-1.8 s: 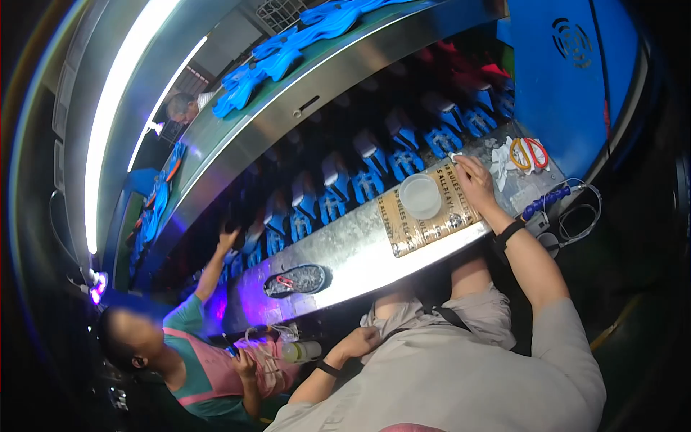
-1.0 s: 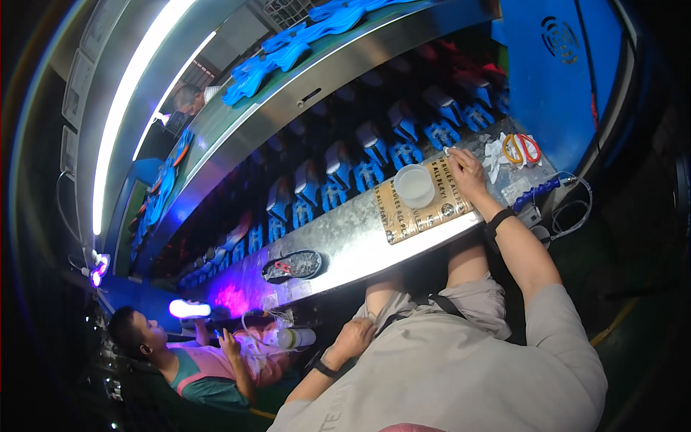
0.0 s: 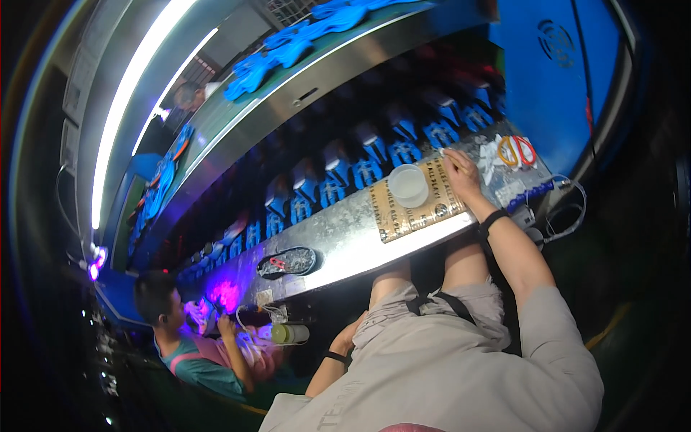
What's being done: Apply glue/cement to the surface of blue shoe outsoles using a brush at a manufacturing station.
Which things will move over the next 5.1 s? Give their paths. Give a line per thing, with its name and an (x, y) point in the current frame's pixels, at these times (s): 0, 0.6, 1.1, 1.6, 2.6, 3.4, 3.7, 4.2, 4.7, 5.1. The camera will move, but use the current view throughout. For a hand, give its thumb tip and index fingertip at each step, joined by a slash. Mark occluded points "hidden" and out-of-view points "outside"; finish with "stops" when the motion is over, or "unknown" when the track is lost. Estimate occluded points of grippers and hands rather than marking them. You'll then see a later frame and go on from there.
wooden-handled glue brush: (453, 162) (459, 160) (463, 170) (466, 167) (424, 165) (371, 222) (373, 239) (379, 261) (397, 232) (403, 235)
blue outsole with orange trim: (181, 141) (181, 141) (185, 140) (192, 131) (339, 254) (340, 250) (336, 249) (330, 244) (323, 245) (324, 247)
left hand: (366, 312)/(381, 315) (306, 315)/(310, 311) (171, 159)/(169, 153) (189, 139)/(189, 133) (313, 266)/(346, 253) (333, 285)/(339, 249) (326, 285)/(335, 249) (320, 282)/(320, 245) (306, 279)/(323, 245) (303, 278)/(327, 245)
right hand: (446, 160)/(446, 153) (454, 158)/(452, 151) (456, 165)/(453, 157) (459, 165)/(458, 157) (409, 174)/(414, 174) (353, 228)/(352, 223) (358, 243)/(355, 240) (360, 268)/(359, 266) (383, 236)/(377, 234) (390, 236)/(384, 233)

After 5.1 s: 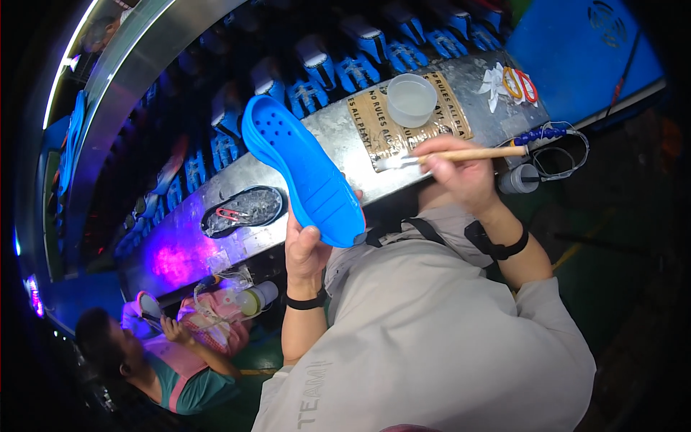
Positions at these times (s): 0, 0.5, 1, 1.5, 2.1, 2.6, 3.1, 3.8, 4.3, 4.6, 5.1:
wooden-handled glue brush: (451, 157) (422, 204) (493, 110) (492, 122) (487, 121) (493, 113) (448, 87) (406, 150) (408, 161) (406, 162) (414, 204)
blue outsole with orange trim: (304, 172) (307, 166) (288, 169) (153, 33) (130, 1) stops
blue outsole with orange trim: hidden hidden (65, 152) (65, 152) (79, 139) (78, 129) (323, 237) (347, 214) (342, 212) (339, 216) (326, 209)
left hand: (312, 227)/(322, 170) (337, 234)/(316, 170) (248, 213)/(300, 169) (68, 123)/(143, 35) (77, 172)/(73, 184) (61, 189)/(64, 194) (262, 195)/(263, 168) (336, 250)/(346, 205) (330, 249)/(342, 206) (327, 257)/(342, 211) (317, 251)/(326, 203)
right hand: (432, 157)/(421, 152) (397, 207)/(391, 202) (480, 103)/(474, 90) (477, 112)/(474, 102) (472, 110)/(468, 102) (473, 103)/(469, 96) (430, 93)/(432, 94) (381, 159)/(375, 152) (381, 172)/(377, 167) (380, 167)/(375, 160) (385, 216)/(380, 212)

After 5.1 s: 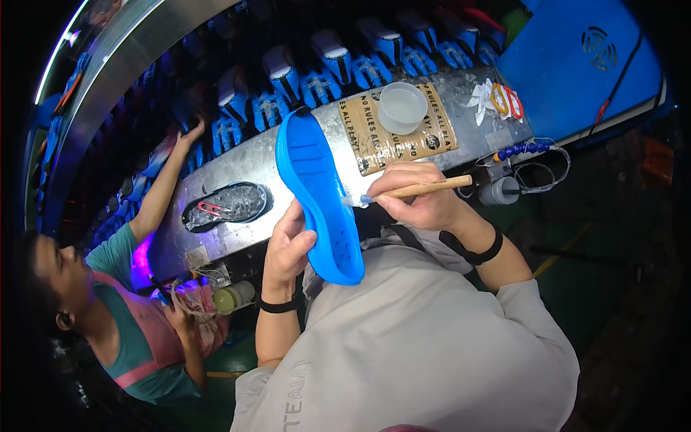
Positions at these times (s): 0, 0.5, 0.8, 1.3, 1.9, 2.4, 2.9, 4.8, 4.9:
wooden-handled glue brush: (409, 191) (441, 177) (454, 165) (461, 163) (446, 158) (433, 92) (447, 109) (400, 192) (397, 191)
blue outsole with orange trim: (320, 197) (302, 181) (201, 7) outside stops
blue outsole with orange trim: hidden (63, 79) (63, 79) (63, 79) (63, 92) (64, 105) (274, 189) (292, 176) (291, 176)
left hand: (314, 232)/(321, 190) (292, 205)/(302, 168) (147, 26)/outside (87, 72)/(77, 74) (70, 104)/(66, 104) (68, 129)/(75, 127) (252, 220)/(276, 195) (314, 249)/(287, 183) (316, 250)/(288, 183)
right hand: (381, 201)/(377, 197) (420, 183)/(410, 178) (437, 166)/(425, 158) (445, 160)/(436, 154) (423, 158)/(417, 151) (420, 99)/(421, 101) (423, 111)/(420, 109) (370, 200)/(367, 196) (369, 196)/(366, 192)

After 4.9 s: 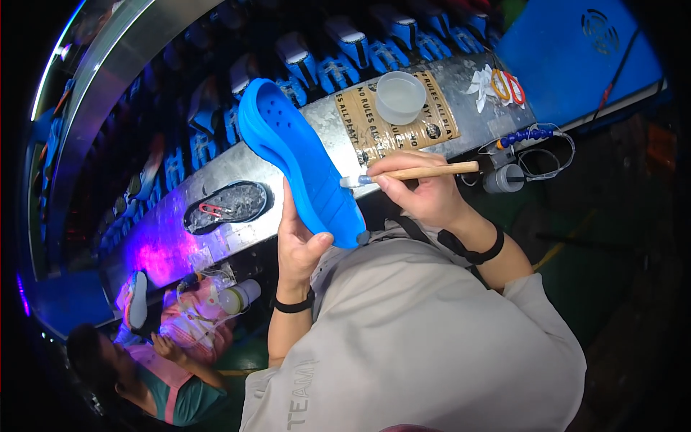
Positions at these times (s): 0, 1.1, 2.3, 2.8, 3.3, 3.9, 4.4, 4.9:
wooden-handled glue brush: (410, 174) (445, 164) (436, 87) (441, 89) (416, 157) (383, 184) (387, 161) (387, 204)
blue outsole with orange trim: (301, 164) hidden outside stops
blue outsole with orange trim: hidden (31, 169) (48, 155) (121, 206) (310, 229) (308, 214) (311, 217) (292, 205)
right hand: (382, 180)/(379, 176) (429, 163)/(418, 158) (420, 91)/(420, 91) (422, 90)/(421, 89) (391, 162)/(383, 156) (357, 187)/(352, 185) (357, 162)/(353, 157) (359, 214)/(352, 211)

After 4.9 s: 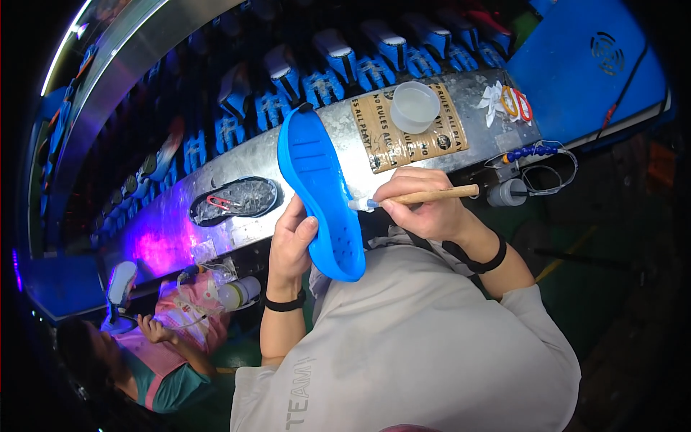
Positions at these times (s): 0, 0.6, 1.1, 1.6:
wooden-handled glue brush: (415, 198) (450, 184) (444, 184) (434, 190)
blue outsole with orange trim: (321, 193) (246, 126) outside outside
left hand: (316, 218)/(319, 182) (231, 166)/(242, 102) (95, 49)/(83, 54) (63, 143)/(61, 151)
right hand: (389, 204)/(382, 201) (428, 186)/(418, 181) (428, 186)/(418, 181) (411, 191)/(406, 186)

